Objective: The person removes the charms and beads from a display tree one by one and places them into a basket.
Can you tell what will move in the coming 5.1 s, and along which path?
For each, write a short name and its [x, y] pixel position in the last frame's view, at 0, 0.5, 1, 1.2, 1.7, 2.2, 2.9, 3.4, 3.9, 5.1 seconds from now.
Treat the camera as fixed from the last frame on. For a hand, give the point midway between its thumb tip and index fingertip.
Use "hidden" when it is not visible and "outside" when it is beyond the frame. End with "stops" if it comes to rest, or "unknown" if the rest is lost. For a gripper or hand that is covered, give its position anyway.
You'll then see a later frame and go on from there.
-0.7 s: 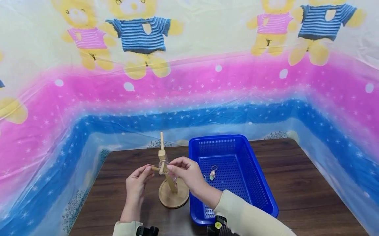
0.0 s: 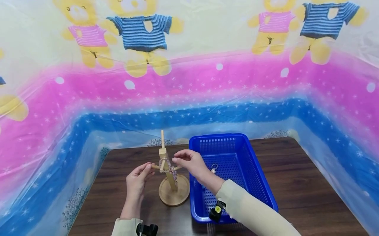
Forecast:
bead bracelet with pink charm: [165, 165] [166, 165] [165, 166] [165, 166] [166, 166] [166, 168] [167, 170] [167, 171] [166, 173] [169, 178]
right hand: [171, 156] [165, 159] [166, 160] [166, 160] [165, 159] [164, 161] [166, 165] [165, 164] [163, 165] [166, 168]

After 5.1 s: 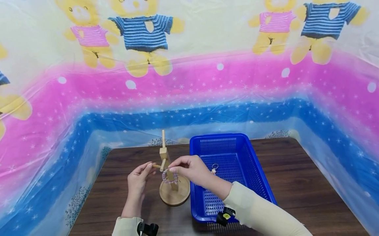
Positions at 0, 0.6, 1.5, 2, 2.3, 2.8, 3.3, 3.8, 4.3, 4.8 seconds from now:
bead bracelet with pink charm: [169, 176] [189, 168] [213, 164] [217, 167] [219, 170] [222, 171] [225, 170] stops
right hand: [167, 167] [185, 159] [209, 156] [212, 160] [213, 163] [219, 163] [224, 163] stops

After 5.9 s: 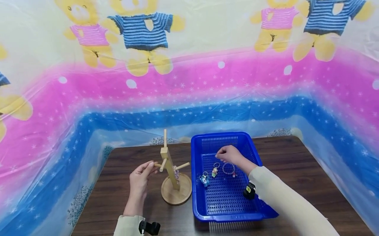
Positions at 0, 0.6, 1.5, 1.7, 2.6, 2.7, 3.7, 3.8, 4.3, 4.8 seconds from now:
left hand: [152, 159] [152, 159] [153, 159] [155, 157] [161, 152] [163, 152] [163, 151] [160, 151] [142, 149] [146, 147]
right hand: [211, 155] [190, 161] [184, 165] [184, 167] [173, 180] [171, 181] [165, 182] stops

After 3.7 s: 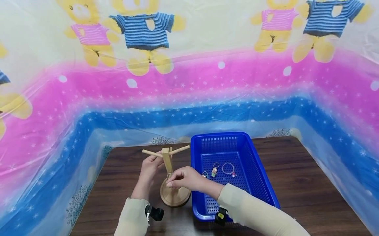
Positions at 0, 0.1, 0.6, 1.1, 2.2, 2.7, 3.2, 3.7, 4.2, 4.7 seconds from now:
left hand: [163, 151] [160, 150] [143, 149] [146, 147] stops
right hand: [165, 182] [165, 182] [165, 182] [165, 182] [174, 170] [172, 173] [172, 174] [171, 173] [170, 174] [168, 175]

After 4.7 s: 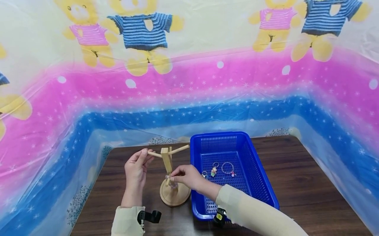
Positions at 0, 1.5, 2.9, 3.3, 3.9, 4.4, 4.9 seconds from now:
bead bracelet with white charm: [171, 182] [169, 191] [196, 174] [203, 176] [212, 185] [215, 195] [216, 192]
right hand: [168, 175] [166, 182] [192, 165] [200, 166] [207, 175] [208, 184] [211, 179]

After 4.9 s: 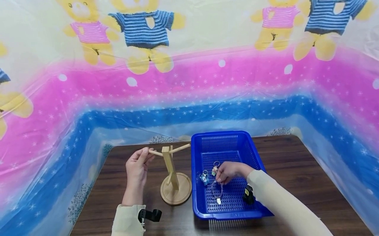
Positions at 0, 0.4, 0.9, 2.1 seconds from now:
bead bracelet with white charm: [217, 191] [220, 187] [221, 184] [221, 183]

